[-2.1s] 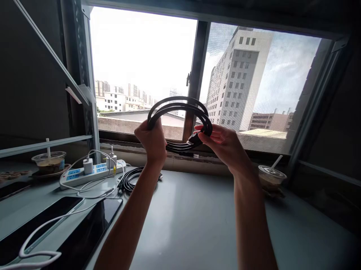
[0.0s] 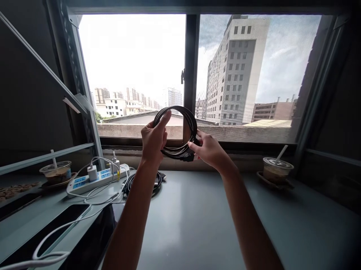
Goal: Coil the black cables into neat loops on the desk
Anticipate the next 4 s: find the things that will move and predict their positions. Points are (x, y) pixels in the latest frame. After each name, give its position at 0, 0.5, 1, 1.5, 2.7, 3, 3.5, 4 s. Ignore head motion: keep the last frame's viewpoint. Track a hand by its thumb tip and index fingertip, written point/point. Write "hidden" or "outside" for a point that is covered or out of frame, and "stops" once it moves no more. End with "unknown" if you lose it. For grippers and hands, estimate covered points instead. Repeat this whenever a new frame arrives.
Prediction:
black HDMI cable: (175, 133) (189, 138) (194, 147) (199, 150) (191, 183) stops
left hand: (173, 114)/(159, 132) (191, 119)/(171, 138) (190, 120)/(187, 128) (197, 122)/(186, 140) (185, 179)/(181, 167) (183, 172)/(185, 172) stops
right hand: (186, 143)/(187, 133) (194, 128)/(197, 126) (202, 119)/(196, 118) (205, 119)/(203, 128) (193, 173)/(190, 169) (193, 170)/(192, 169) stops

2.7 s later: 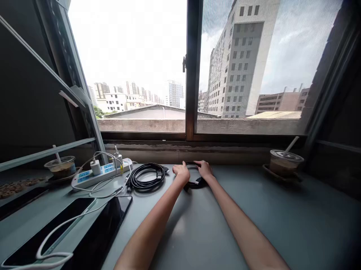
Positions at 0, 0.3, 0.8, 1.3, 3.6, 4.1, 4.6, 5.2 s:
black HDMI cable: (147, 176) (147, 176) (147, 176) (147, 176) (147, 178) (146, 168) (150, 147) hidden
left hand: (188, 172)/(183, 161) (186, 165)/(187, 165) (185, 166)/(185, 166) (185, 166)/(185, 167) (158, 162)/(155, 163) (152, 148)/(149, 151) (152, 118)/(147, 116) (166, 108)/(169, 102)
right hand: (195, 166)/(193, 163) (196, 163)/(195, 163) (196, 164)/(197, 163) (197, 163)/(198, 163) (220, 158)/(219, 157) (218, 157)/(218, 157) (196, 144)/(196, 151) (203, 125)/(204, 121)

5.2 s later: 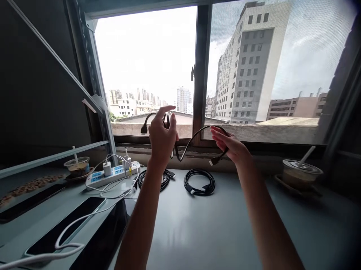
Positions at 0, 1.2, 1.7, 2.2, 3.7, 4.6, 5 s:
black HDMI cable: (183, 143) (198, 144) (197, 138) (205, 153) (205, 142) (205, 133) (213, 137)
left hand: (176, 116)/(179, 110) (210, 130)/(193, 157) (169, 104)/(185, 127) (184, 115)/(187, 140) (195, 127)/(196, 128) (184, 108)/(187, 104) (191, 112)/(199, 115)
right hand: (211, 131)/(212, 128) (204, 132)/(197, 131) (242, 113)/(242, 99) (224, 120)/(221, 115) (219, 112)/(215, 96) (238, 109)/(220, 112) (242, 107)/(224, 121)

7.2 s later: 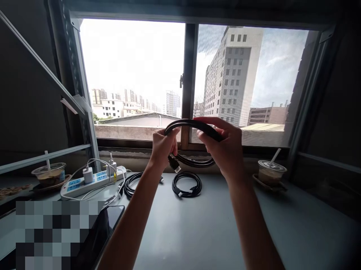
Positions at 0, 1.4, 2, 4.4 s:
black HDMI cable: (193, 143) (175, 128) (181, 133) (220, 155)
left hand: (181, 128)/(172, 145) (162, 124)/(154, 140) (172, 128)/(162, 141) (263, 181)/(230, 188)
right hand: (200, 133)/(193, 120) (179, 139)/(182, 150) (199, 123)/(201, 113) (218, 123)/(212, 135)

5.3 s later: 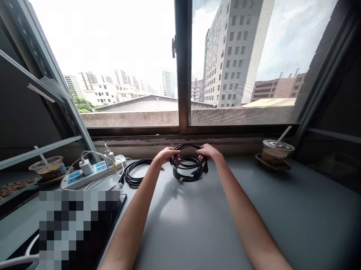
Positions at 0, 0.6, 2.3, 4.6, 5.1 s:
black HDMI cable: (188, 157) (188, 166) stops
left hand: (183, 151)/(179, 152) (177, 163)/(175, 163) (172, 140)/(166, 147) unknown
right hand: (196, 153)/(196, 154) (196, 163)/(198, 161) (228, 105)/(231, 114) unknown

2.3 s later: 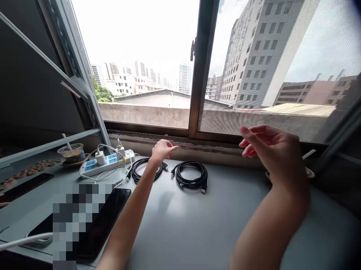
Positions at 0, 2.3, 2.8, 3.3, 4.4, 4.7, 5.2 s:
black HDMI cable: (147, 170) hidden (147, 170) (155, 140) (178, 142) (181, 141) (163, 148)

